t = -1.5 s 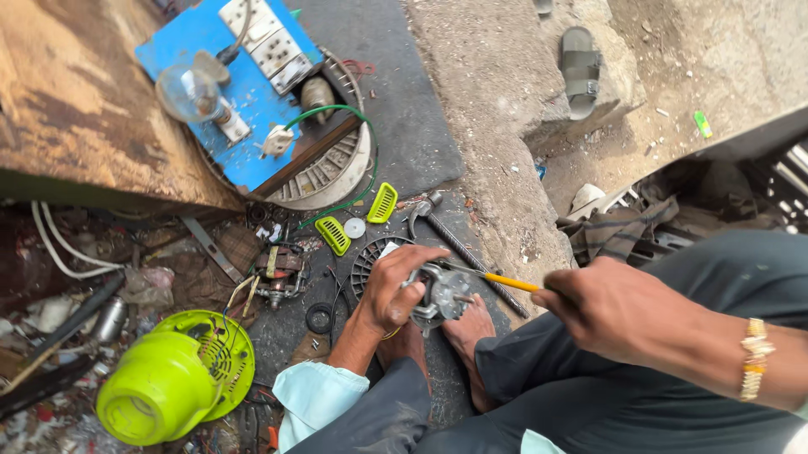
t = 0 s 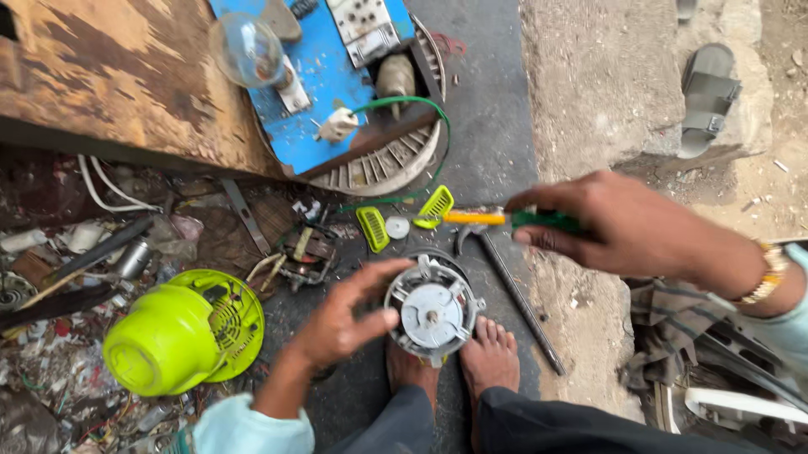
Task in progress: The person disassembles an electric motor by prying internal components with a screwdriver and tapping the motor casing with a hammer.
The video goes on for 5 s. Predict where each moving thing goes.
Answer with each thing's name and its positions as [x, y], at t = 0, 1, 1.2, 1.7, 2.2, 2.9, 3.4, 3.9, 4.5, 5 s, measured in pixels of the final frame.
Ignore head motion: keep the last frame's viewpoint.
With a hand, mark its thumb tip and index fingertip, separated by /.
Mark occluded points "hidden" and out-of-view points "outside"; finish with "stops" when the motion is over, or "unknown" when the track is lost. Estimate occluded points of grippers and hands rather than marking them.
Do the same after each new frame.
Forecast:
metal electric motor: [431, 310] [417, 312] [417, 312] [417, 312] [417, 312] [417, 312] [428, 329] stops
green-handled screwdriver with yellow shaft: [495, 219] [358, 271] [352, 263] [344, 256] [391, 250] [442, 231] [533, 217] [473, 291] [468, 303] [461, 311]
left hand: [395, 305]/[404, 259] [300, 241]/[304, 233] [299, 238]/[305, 232] [320, 243]/[313, 234] [357, 260]/[389, 248] [380, 258]/[390, 238] [439, 331]/[437, 265] [425, 343]/[421, 271] stops
right hand: [512, 243]/[502, 211] [457, 305]/[443, 264] [447, 306]/[437, 267] [433, 301]/[425, 265] [438, 283]/[435, 245] [512, 259]/[499, 225] [667, 163]/[604, 154] [677, 284]/[577, 300] [665, 296]/[573, 309] [646, 331]/[566, 334]

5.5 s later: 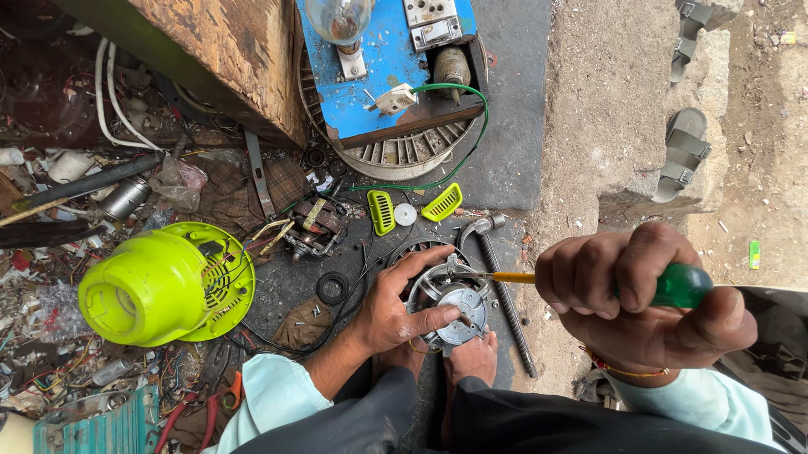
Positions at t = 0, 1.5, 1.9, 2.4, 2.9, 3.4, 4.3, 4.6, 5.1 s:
metal electric motor: [451, 308] [398, 308] [397, 306] [412, 295] [411, 296] [442, 291] [444, 284] [442, 285] [437, 285]
green-handled screwdriver with yellow shaft: [530, 277] [567, 278] [515, 296] [502, 308] [505, 308] [533, 306] [519, 303] [516, 305] [514, 308]
left hand: [453, 317]/[447, 249] [400, 353]/[413, 252] [400, 348]/[404, 256] [412, 342]/[408, 250] [390, 347]/[407, 251] [422, 339]/[441, 246] [445, 321]/[434, 242] [436, 321]/[432, 243] [433, 321]/[429, 244]
right hand: [744, 300]/[639, 308] [617, 304]/[610, 266] [544, 314]/[529, 292] [524, 321]/[531, 336] [521, 322]/[525, 331] [555, 321]/[542, 317] [535, 305]/[554, 345] [530, 317]/[529, 326] [525, 331]/[540, 325]

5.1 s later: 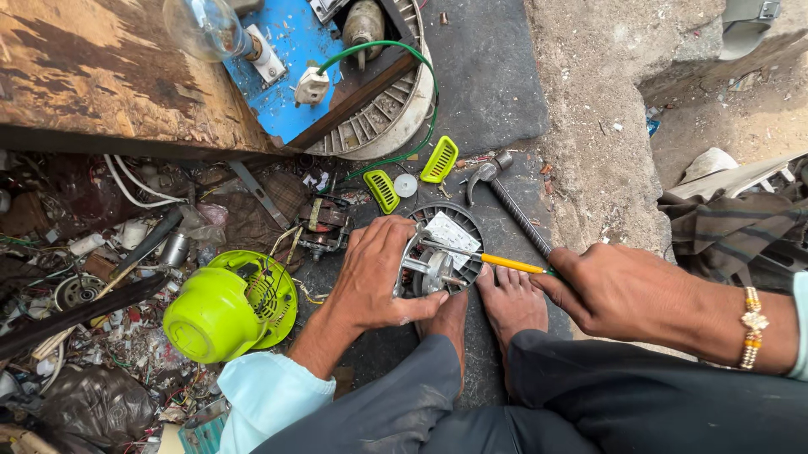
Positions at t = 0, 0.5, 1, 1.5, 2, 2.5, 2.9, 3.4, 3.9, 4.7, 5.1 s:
green-handled screwdriver with yellow shaft: [525, 267] [522, 260] [539, 258] [537, 257] [525, 249] [527, 249] [536, 247] [535, 250] [537, 245] [534, 254] [544, 245]
right hand: [538, 290]/[564, 278] [536, 275]/[567, 276] [564, 273]/[549, 261] [555, 259]/[559, 271] [556, 281]/[532, 236] [557, 266]/[551, 232] [571, 272]/[567, 241] [557, 267]/[572, 259] [565, 265]/[564, 243] [559, 264]/[573, 269] [560, 262]/[565, 231]

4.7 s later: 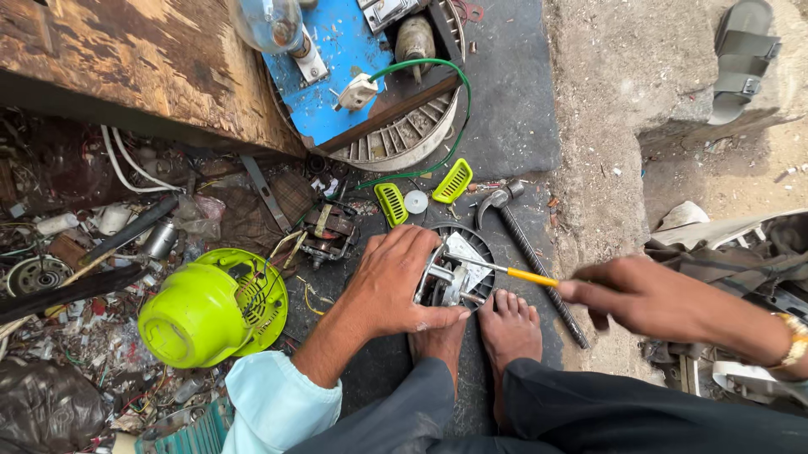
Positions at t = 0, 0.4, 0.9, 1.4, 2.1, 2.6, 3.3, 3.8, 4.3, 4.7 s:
green-handled screwdriver with yellow shaft: [543, 280] [558, 272] [560, 272] [557, 268] [559, 268] [554, 274] [554, 275] [552, 277] [548, 280] [558, 277]
right hand: [570, 292]/[579, 298] [575, 291]/[578, 260] [576, 290]/[581, 277] [573, 287]/[577, 260] [586, 278]/[586, 268] [573, 297]/[584, 273] [582, 288]/[594, 289] [584, 287]/[607, 304] [577, 290]/[603, 310] [579, 278]/[588, 288]

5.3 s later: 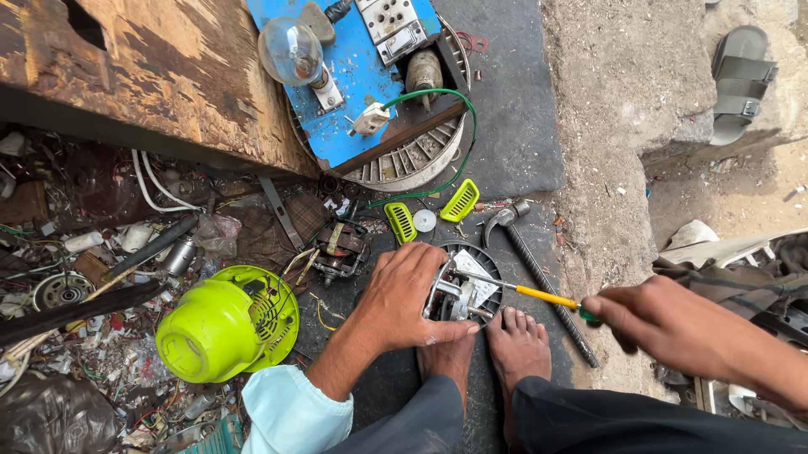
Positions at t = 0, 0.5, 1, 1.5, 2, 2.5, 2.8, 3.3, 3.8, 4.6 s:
right hand: [597, 310]/[618, 328] [588, 311]/[605, 319] [587, 297]/[609, 327] [585, 295]/[603, 334] [592, 294]/[607, 330] [592, 310]/[601, 285] [588, 295]/[602, 320] [589, 295]/[609, 320] [588, 300]/[605, 319] [607, 308]/[614, 295]

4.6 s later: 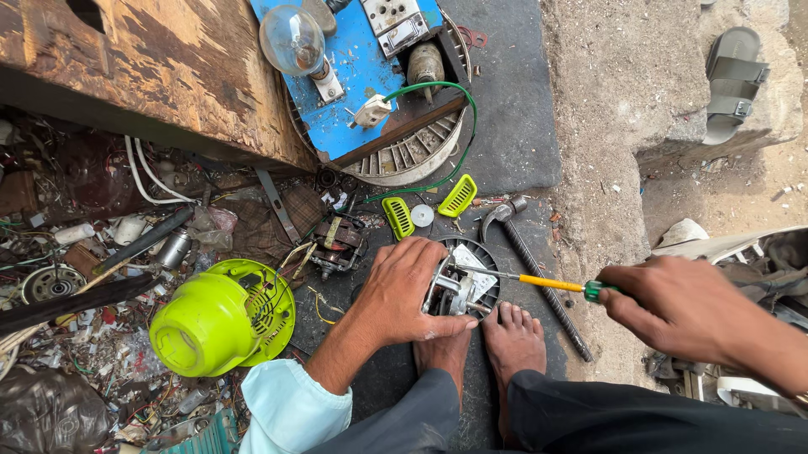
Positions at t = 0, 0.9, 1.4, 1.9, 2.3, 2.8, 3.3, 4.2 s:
right hand: [602, 303]/[609, 291] [601, 300]/[612, 290] [595, 314]/[596, 283] [594, 306]/[605, 288] [603, 305]/[596, 268] [603, 305]/[605, 278] stops

